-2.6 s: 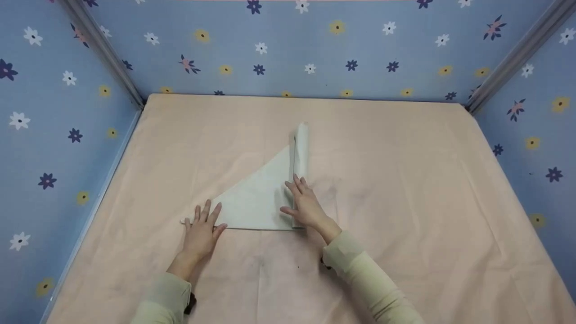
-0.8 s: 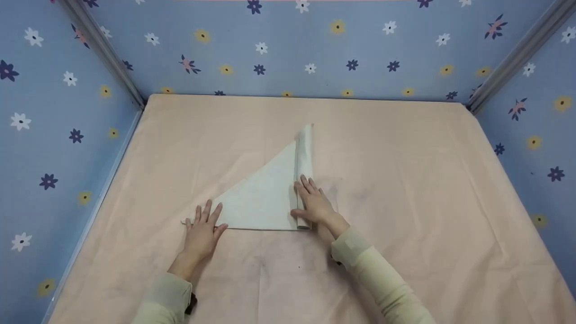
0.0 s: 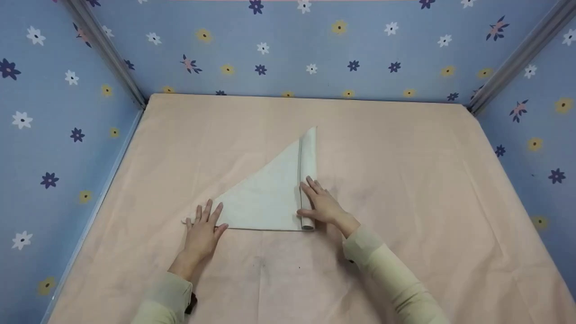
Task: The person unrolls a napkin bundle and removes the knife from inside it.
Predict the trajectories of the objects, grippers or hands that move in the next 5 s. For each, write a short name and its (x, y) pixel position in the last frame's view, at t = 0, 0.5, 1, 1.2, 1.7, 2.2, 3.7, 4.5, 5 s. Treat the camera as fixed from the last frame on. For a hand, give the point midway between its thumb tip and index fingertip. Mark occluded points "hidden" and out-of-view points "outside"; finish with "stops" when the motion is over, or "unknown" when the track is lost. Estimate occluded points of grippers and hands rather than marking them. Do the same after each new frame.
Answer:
right hand: (292, 193) (296, 193) (300, 192) (302, 193) (305, 193) unknown

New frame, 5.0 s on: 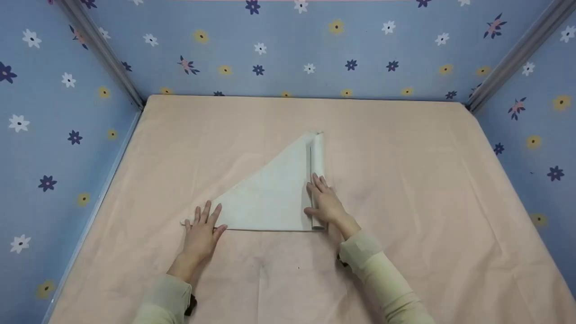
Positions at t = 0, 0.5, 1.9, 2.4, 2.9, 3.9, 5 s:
right hand: (300, 192) (303, 192) (312, 192) unknown

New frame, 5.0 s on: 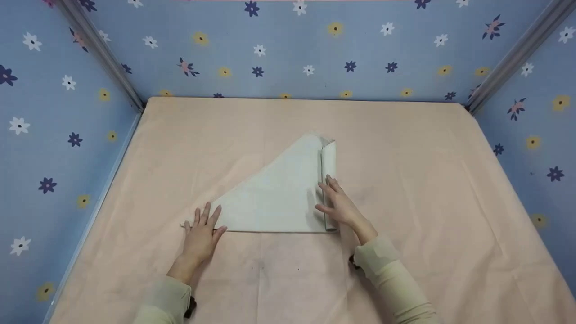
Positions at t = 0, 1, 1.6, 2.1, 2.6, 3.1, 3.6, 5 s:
right hand: (311, 190) (311, 195) (314, 195) (318, 194) (322, 195) (325, 195) (330, 194) (339, 194)

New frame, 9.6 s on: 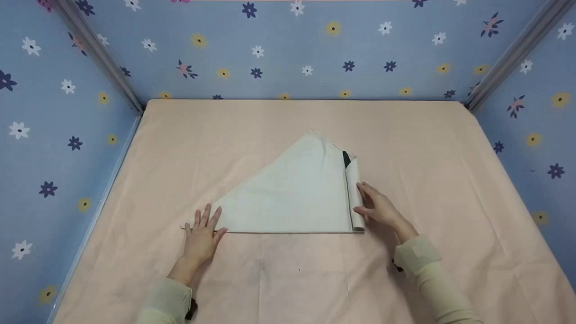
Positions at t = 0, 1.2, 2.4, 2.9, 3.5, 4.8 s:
right hand: (349, 191) (339, 194) (348, 194) (353, 193) (358, 193) (361, 194)

